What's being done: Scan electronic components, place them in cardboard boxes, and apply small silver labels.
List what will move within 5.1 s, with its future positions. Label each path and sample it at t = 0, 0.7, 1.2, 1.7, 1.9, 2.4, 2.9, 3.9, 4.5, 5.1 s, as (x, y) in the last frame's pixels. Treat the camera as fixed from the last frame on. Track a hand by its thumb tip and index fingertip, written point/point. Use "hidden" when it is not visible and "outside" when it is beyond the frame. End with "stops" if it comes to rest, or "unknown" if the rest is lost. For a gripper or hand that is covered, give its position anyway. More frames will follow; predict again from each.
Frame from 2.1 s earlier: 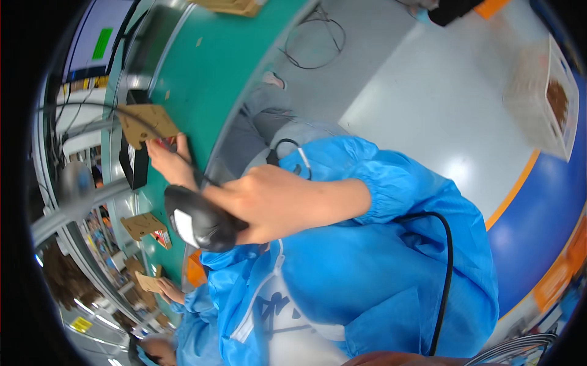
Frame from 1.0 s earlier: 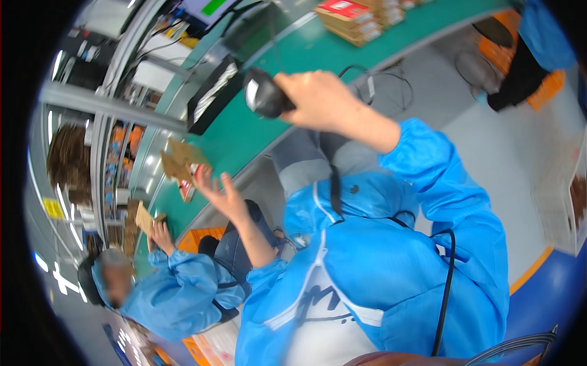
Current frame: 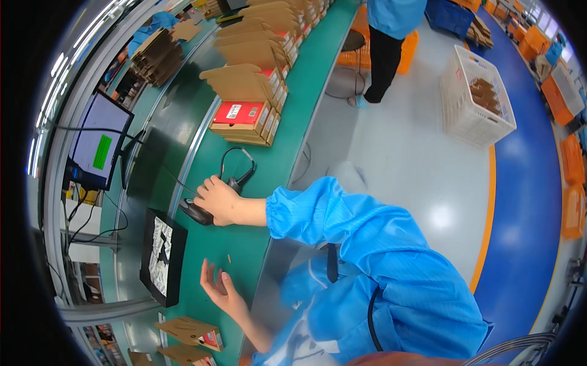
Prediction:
round stool with tape stripe: hidden hidden (320, 271) (320, 271) (320, 271) (354, 261) (373, 263) (445, 197) (369, 136) (383, 143)
round wooden stool: (351, 41) hidden hidden (339, 172) (330, 180) (320, 194) stops
left hand: (223, 276)/(206, 266) (213, 299)/(191, 298) (218, 295)/(198, 292) (227, 281)/(206, 283) (255, 307)/(238, 318) (347, 301)/(350, 303) (361, 306)/(362, 302) (400, 273)/(387, 276) (332, 192)/(321, 197) (353, 228)/(347, 227)
right hand: (218, 220)/(202, 202) (286, 141)/(285, 143) (314, 166)/(311, 166) (340, 159)/(340, 161) (346, 164)/(346, 167) (350, 188)/(345, 172) (352, 252)/(354, 239) (457, 149)/(441, 117) (352, 93)/(350, 94) (352, 101)/(354, 105)

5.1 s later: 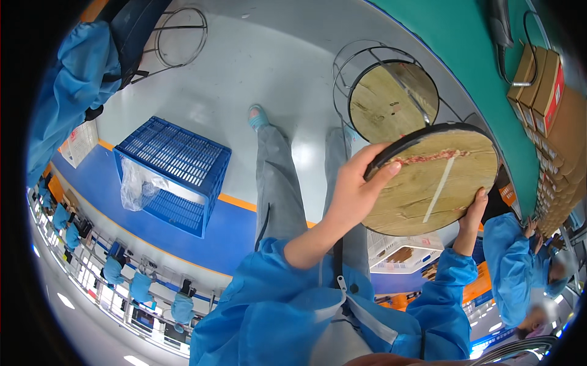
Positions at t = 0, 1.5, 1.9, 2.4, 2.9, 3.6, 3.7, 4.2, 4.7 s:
black barcode scanner: (500, 20) (500, 20) (500, 20) (500, 20) (500, 20) (500, 20) (500, 20) (500, 20) (517, 36)
round stool with tape stripe: (429, 181) (364, 112) (347, 115) (303, 131) (303, 79) (315, 75) (319, 71) hidden hidden
round wooden stool: (393, 102) (393, 102) (337, 73) hidden hidden hidden hidden hidden hidden
left hand: (397, 167)/(393, 150) (320, 101)/(304, 80) (319, 94)/(306, 82) (279, 108)/(271, 101) (313, 67)/(313, 50) outside outside outside outside
right hand: (481, 188)/(474, 179) (399, 103)/(415, 102) (386, 104)/(389, 103) (333, 125)/(345, 126) (310, 89)/(308, 86) (299, 53)/(295, 47) (310, 48)/(306, 43) (439, 76)/(433, 55) (491, 49)/(512, 48)

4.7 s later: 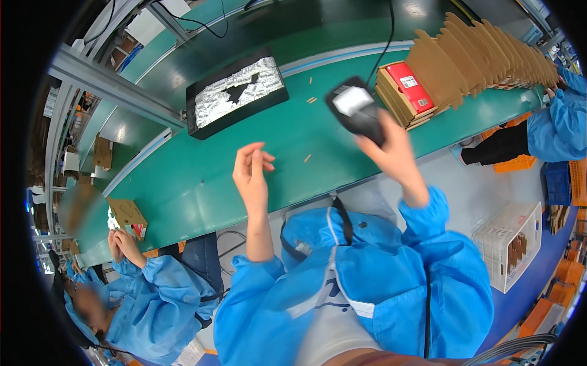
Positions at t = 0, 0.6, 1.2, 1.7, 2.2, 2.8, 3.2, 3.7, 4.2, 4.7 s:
black barcode scanner: (358, 110) (519, 220) (342, 200) (349, 185) (375, 109) (313, 113) (321, 114) (340, 155) (362, 168) (328, 146)
cardboard box with red device: (409, 89) (402, 86) (256, 152) (266, 146) (285, 143) (283, 131) (281, 131) (262, 128) (202, 165) (202, 165)
small barcode label: hidden hidden hidden hidden hidden hidden hidden hidden (248, 96) (256, 116)
left hand: (260, 151)/(265, 145) (382, 76)/(364, 70) (236, 159)/(238, 159) (249, 153)/(250, 148) (295, 168)/(282, 144) (321, 162)/(297, 140) (319, 163)/(296, 140) (305, 158)/(277, 136) (247, 102)/(238, 102) (254, 127)/(245, 121)
right hand: (360, 141)/(366, 116) (496, 230)/(499, 211) (350, 227)/(342, 201) (350, 214)/(347, 201) (390, 134)/(374, 123) (306, 125)/(326, 131) (320, 126)/(338, 138) (355, 197)/(349, 163) (368, 202)/(360, 187) (322, 187)/(321, 174)

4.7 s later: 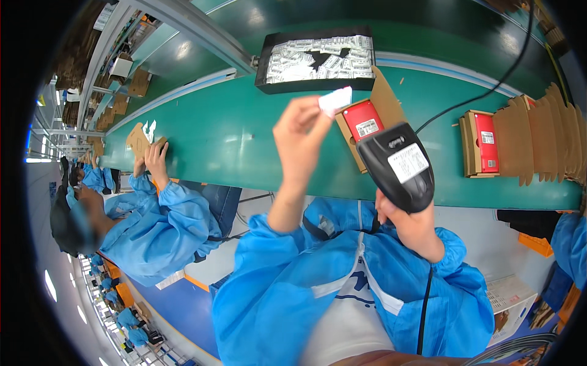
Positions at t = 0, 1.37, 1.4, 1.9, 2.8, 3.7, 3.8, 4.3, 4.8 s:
black barcode scanner: (398, 169) (429, 213) (429, 215) (501, 357) (395, 201) (408, 224) (421, 240) (395, 191) (423, 216)
cardboard box with red device: (484, 143) (484, 143) (484, 143) (480, 142) (337, 138) (345, 139) (344, 138) (345, 146) (364, 145)
left hand: (329, 111)/(321, 99) (262, 152)/(223, 136) (253, 155)/(209, 145) (472, 132)/(455, 111) (316, 135)/(309, 125) (332, 134)/(331, 121) (333, 134)/(324, 118) (348, 151)/(304, 118) (362, 146)/(326, 112)
right hand: (374, 206)/(378, 191) (413, 241)/(419, 223) (412, 242)/(420, 223) outside/(510, 345) (382, 231)/(385, 214) (394, 254)/(404, 228) (402, 275)/(417, 241) (383, 225)/(389, 200) (403, 251)/(410, 228)

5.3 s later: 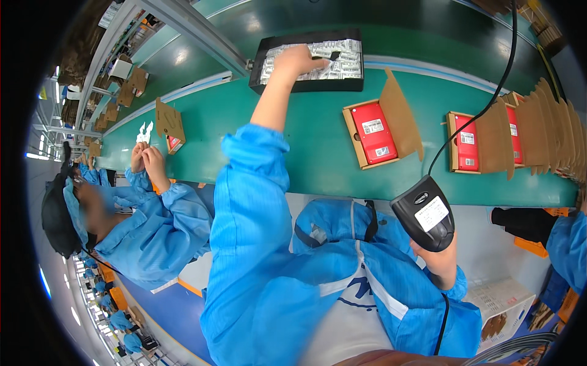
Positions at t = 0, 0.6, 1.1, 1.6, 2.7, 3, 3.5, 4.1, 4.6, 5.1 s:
black barcode scanner: (425, 215) (416, 203) (400, 201) (421, 218) (434, 205) (443, 211) (501, 304) (427, 221) (391, 213) (411, 238)
cardboard box with red device: (374, 133) (374, 133) (374, 133) (374, 133) (278, 130) (209, 128) stops
cardboard box with red device: (466, 143) (466, 143) (466, 143) (466, 143) (466, 143) (466, 143) (459, 135) (388, 129) (328, 133) (323, 136)
small barcode label: hidden (315, 56) (359, 143) (384, 144) hidden hidden hidden hidden hidden hidden
left hand: (323, 68)/(306, 67) (311, 62)/(306, 63) (346, 142)/(352, 137) (378, 144)/(374, 140) (283, 160)/(265, 133) (224, 156)/(196, 151) (452, 128)/(433, 109) (370, 119)/(362, 103) (303, 127)/(315, 114) (311, 131)/(316, 119)
right hand: (406, 248)/(412, 226) (403, 235)/(406, 220) (390, 231)/(404, 195) (406, 242)/(418, 220) (416, 227)/(426, 212) (423, 232)/(433, 219) (488, 309)/(504, 284) (409, 242)/(430, 220) (377, 239)/(384, 216) (395, 267)/(412, 236)

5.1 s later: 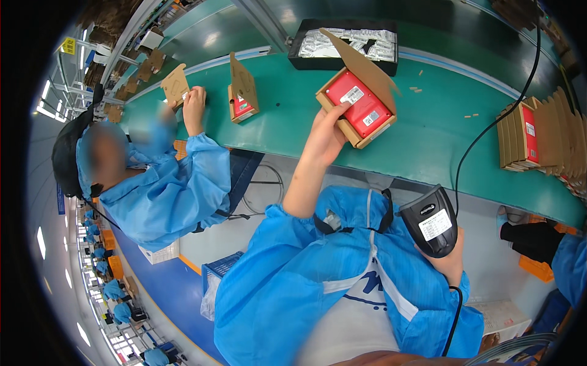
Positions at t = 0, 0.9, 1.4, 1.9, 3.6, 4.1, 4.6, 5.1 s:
black barcode scanner: (430, 222) (429, 176) (432, 191) (431, 163) (452, 199) outside (457, 242) (417, 189)
cardboard box with red device: (358, 105) (384, 117) (289, 90) stops
cardboard box with red device: (528, 134) (528, 134) (528, 134) (528, 134) (528, 134) (529, 136) (412, 99) (372, 113)
left hand: (344, 104)/(349, 96) (380, 116)/(358, 92) (357, 59)/(341, 47) (351, 49)/(345, 45) (319, 119)/(294, 105) (521, 133)/(503, 102) (399, 93)/(399, 90) (360, 114)/(366, 108)
right hand: (411, 252)/(431, 220) (414, 201)/(418, 194) (414, 218)/(425, 194) (414, 193)/(423, 173) (435, 221)/(453, 197) outside (455, 261)/(473, 243) (401, 215)/(408, 198)

